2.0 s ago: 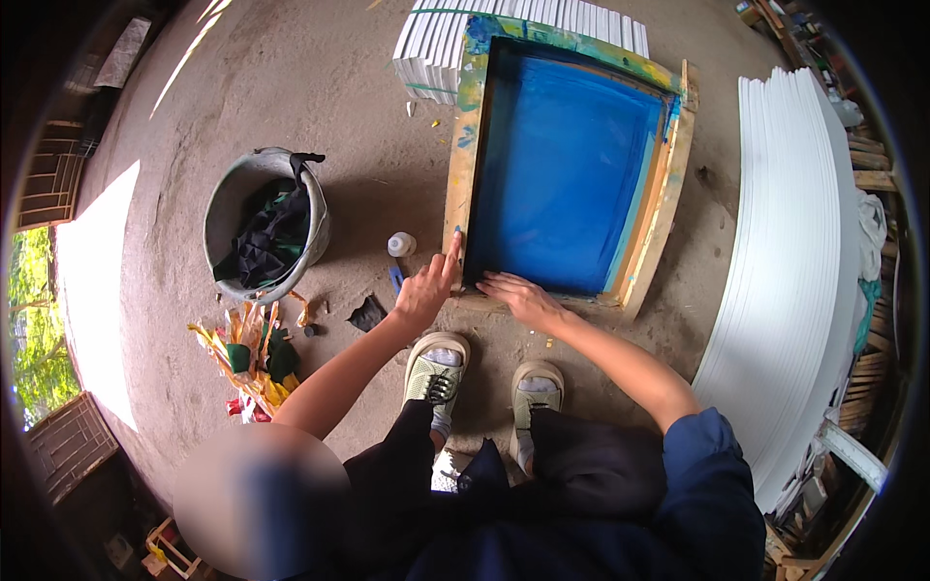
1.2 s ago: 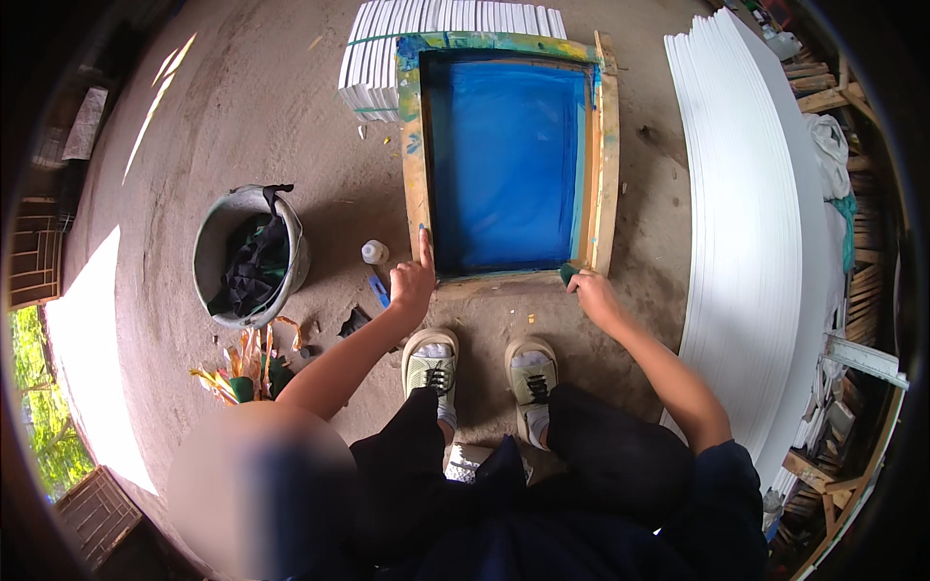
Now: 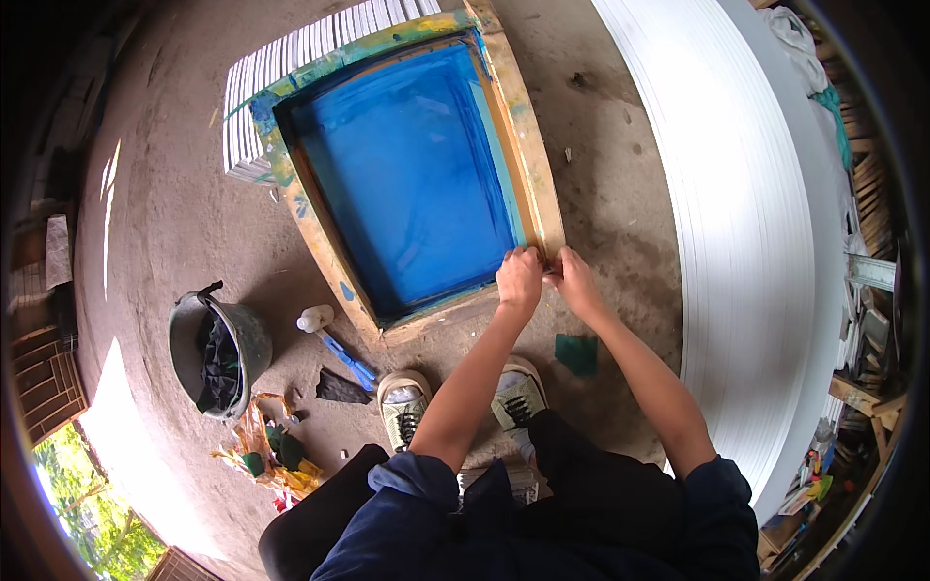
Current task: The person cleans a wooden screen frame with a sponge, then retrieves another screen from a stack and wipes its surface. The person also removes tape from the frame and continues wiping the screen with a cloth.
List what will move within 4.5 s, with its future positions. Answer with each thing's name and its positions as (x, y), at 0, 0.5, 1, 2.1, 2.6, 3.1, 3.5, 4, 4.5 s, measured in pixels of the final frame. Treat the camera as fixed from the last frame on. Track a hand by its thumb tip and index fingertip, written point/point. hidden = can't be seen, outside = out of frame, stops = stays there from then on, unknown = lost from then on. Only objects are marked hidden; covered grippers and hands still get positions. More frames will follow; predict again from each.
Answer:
ink-stained brown tape strip: (541, 264) (530, 256) (522, 265) (505, 270) (491, 276) (511, 270) (501, 257) (475, 191) (442, 282)
left hand: (540, 266)/(533, 262) (519, 252)/(512, 256) (497, 275)/(482, 259) (498, 278)/(462, 237) (501, 282)/(460, 238) (445, 313)/(361, 288) (454, 310)/(364, 291) (448, 308)/(360, 290) (414, 310)/(374, 270)
right hand: (547, 275)/(560, 264) (550, 274)/(558, 260) (540, 254)/(535, 242) (533, 259)/(533, 257) (538, 247)/(521, 240) (475, 268)/(490, 250) (456, 288)/(471, 285) (526, 129)/(525, 148) (560, 45)/(536, 22)

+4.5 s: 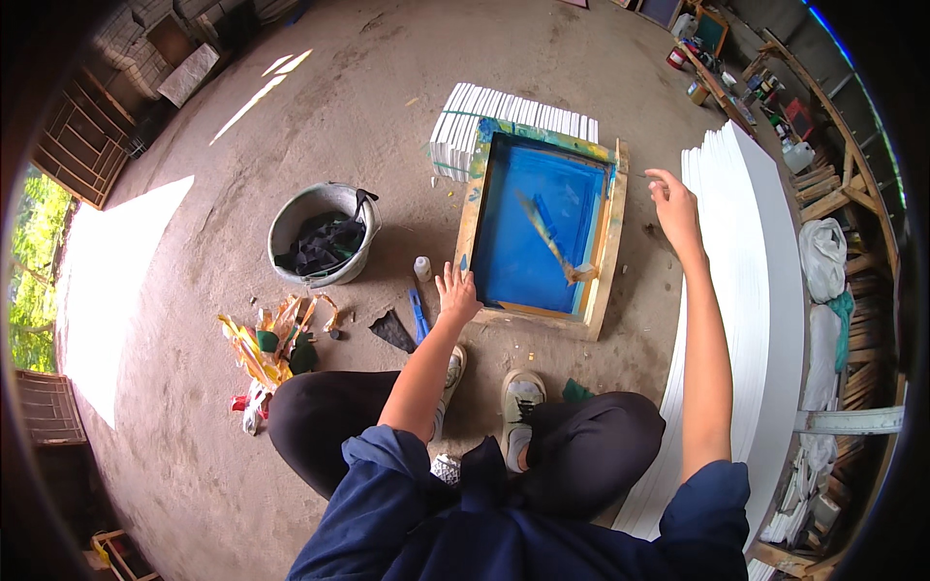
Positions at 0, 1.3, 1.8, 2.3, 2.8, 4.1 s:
ink-stained brown tape strip: (559, 254) (559, 254) (559, 254) (574, 250) (584, 208) (604, 152)
left hand: (479, 310)/(469, 269) (463, 212)/(479, 182) (467, 205)/(490, 192) (467, 211)/(488, 203) (477, 216)/(487, 187) (549, 156)/(546, 137)
right hand: (653, 185)/(648, 172) (587, 265)/(588, 258) (583, 272)/(586, 266) (586, 266)/(584, 259) (591, 235)/(600, 220) (605, 192)/(603, 191)

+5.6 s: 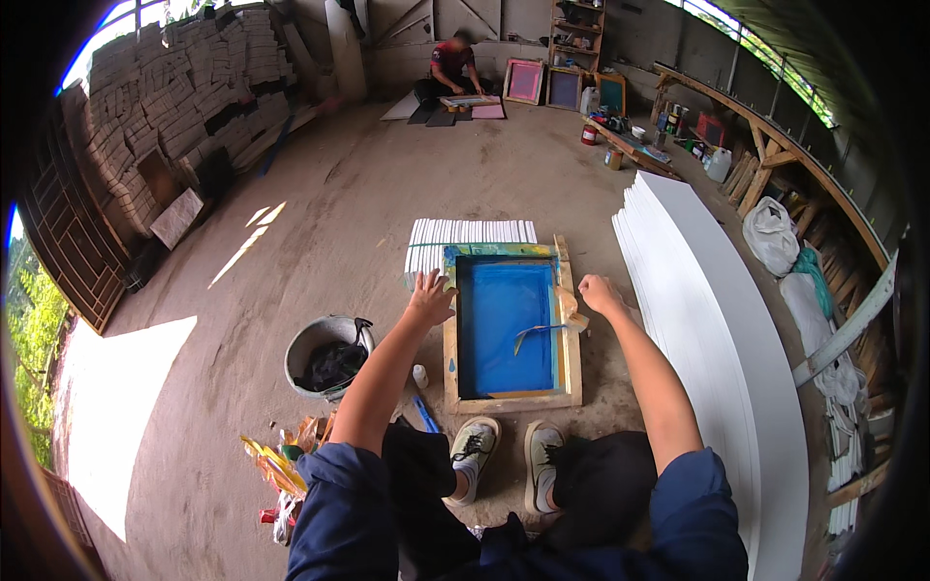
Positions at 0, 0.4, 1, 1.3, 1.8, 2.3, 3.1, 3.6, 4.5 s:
ink-stained brown tape strip: (567, 315) (561, 316) (552, 332) (560, 340) (576, 348) (575, 328) (619, 283) (600, 288) (577, 297)
left hand: (452, 316)/(454, 292) (463, 317)/(462, 288) (458, 273)/(455, 247) (485, 255)/(470, 232) (525, 259)/(497, 236) (525, 259)/(497, 236) (524, 259)/(497, 237) stops
right hand: (582, 288)/(582, 288) (564, 309)/(577, 303) (566, 301)/(562, 312) (577, 300)/(571, 310) (585, 311)/(578, 323) (573, 319)/(568, 330) (623, 295)/(631, 274) (573, 277)/(581, 291) (574, 316)/(579, 302)

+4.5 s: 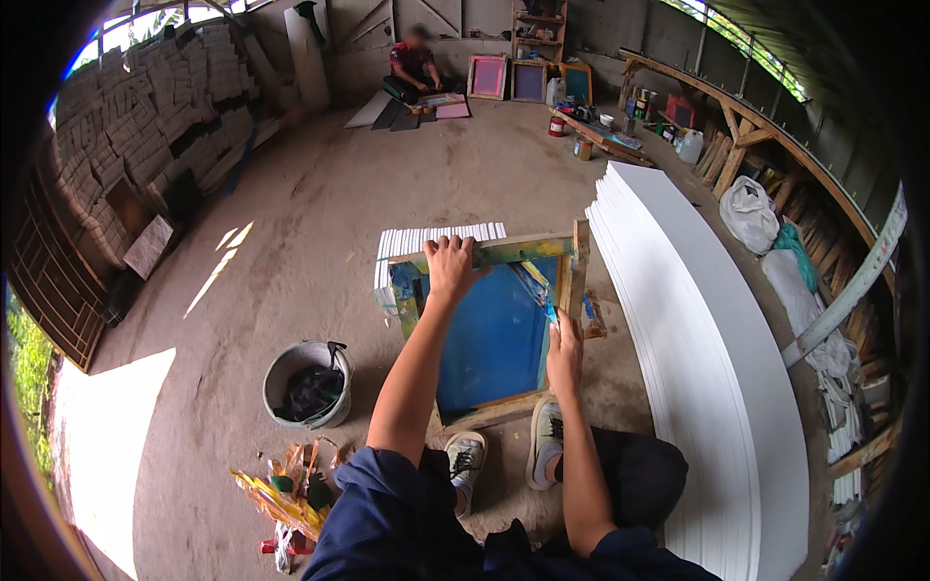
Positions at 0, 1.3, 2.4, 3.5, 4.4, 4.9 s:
ink-stained brown tape strip: (555, 305) (516, 312) (488, 366) (485, 298) (469, 298) (473, 374)
left hand: (490, 270)/(469, 246) (460, 263)/(469, 240) (429, 253)/(400, 252) (434, 255)/(403, 248) (423, 256)/(402, 252) (420, 256)/(400, 253)
right hand: (553, 324)/(558, 308) (497, 308)/(503, 318) (473, 373)/(482, 380) (506, 253)/(485, 264) (430, 310)/(441, 317) (457, 382)/(464, 387)

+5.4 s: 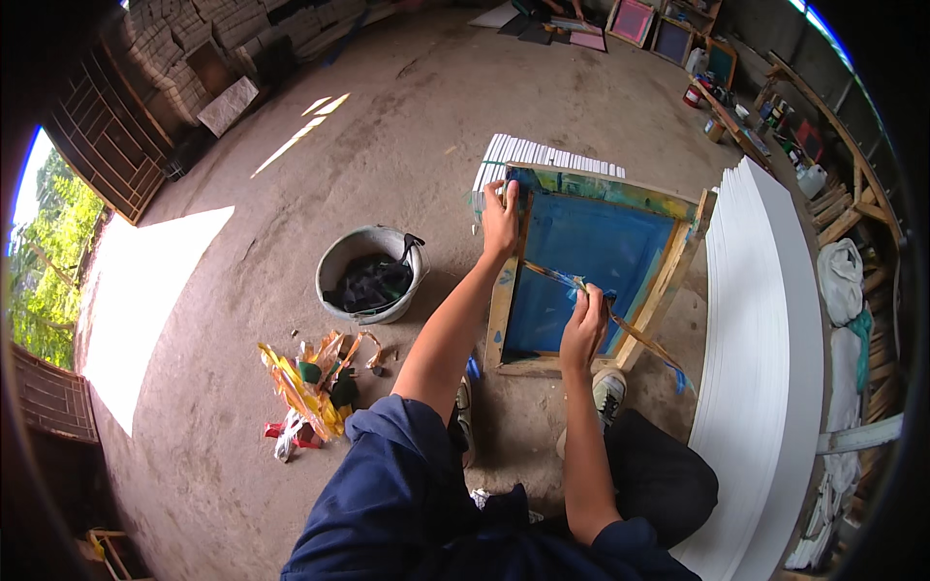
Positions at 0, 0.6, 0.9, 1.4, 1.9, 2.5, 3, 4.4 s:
wooden screen frame with blue mesh: (590, 273) (613, 269) (618, 267) (611, 266) (608, 268) (606, 272) (610, 267) (601, 272)
ink-stained brown tape strip: (589, 293) (567, 281) (579, 284) (544, 321) (545, 357) (675, 299) (567, 291) (576, 327)
left hand: (512, 183)/(504, 188) (538, 184)/(527, 201) (536, 184)/(529, 197) (532, 183)/(529, 198) (532, 178)/(532, 191) (526, 187)/(525, 205) (518, 221)/(519, 237) (499, 231)/(504, 248)
right hand: (582, 292)/(584, 289) (536, 246)/(546, 247) (525, 261)/(536, 258) (530, 332)/(541, 317) (547, 373)/(555, 371) (677, 290)/(680, 281) (528, 315)/(536, 279) (580, 322)/(567, 332)

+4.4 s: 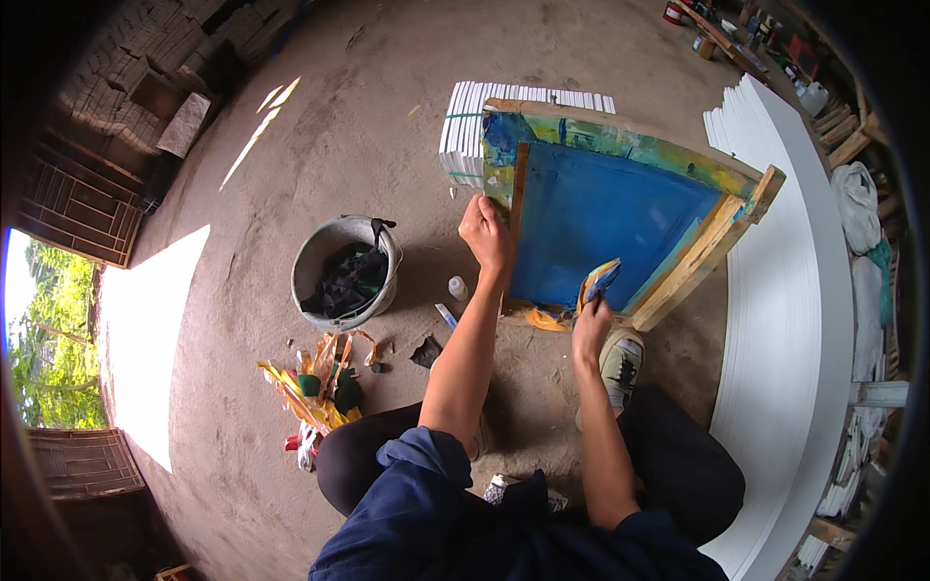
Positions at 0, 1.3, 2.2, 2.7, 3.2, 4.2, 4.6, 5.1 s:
wooden screen frame with blue mesh: (610, 225) (591, 199) (569, 199) (570, 216) stops
ink-stained brown tape strip: (589, 290) (646, 203) (608, 153) (547, 240) (588, 259) (547, 219) (426, 279) (361, 315)
left hand: (478, 197)/(491, 213) (478, 156)/(487, 166) (526, 149)/(496, 122) (473, 182)/(511, 215) (485, 187)/(505, 231) (475, 227)/(457, 216) (439, 269)/(410, 222) (360, 307)/(316, 274)
right hand: (593, 286)/(579, 297) (630, 205)/(647, 197) (603, 171)/(605, 147) (575, 244)/(550, 214) (639, 203)/(594, 191) (640, 203)/(636, 185) (459, 205)/(436, 196) (390, 202)/(389, 203)

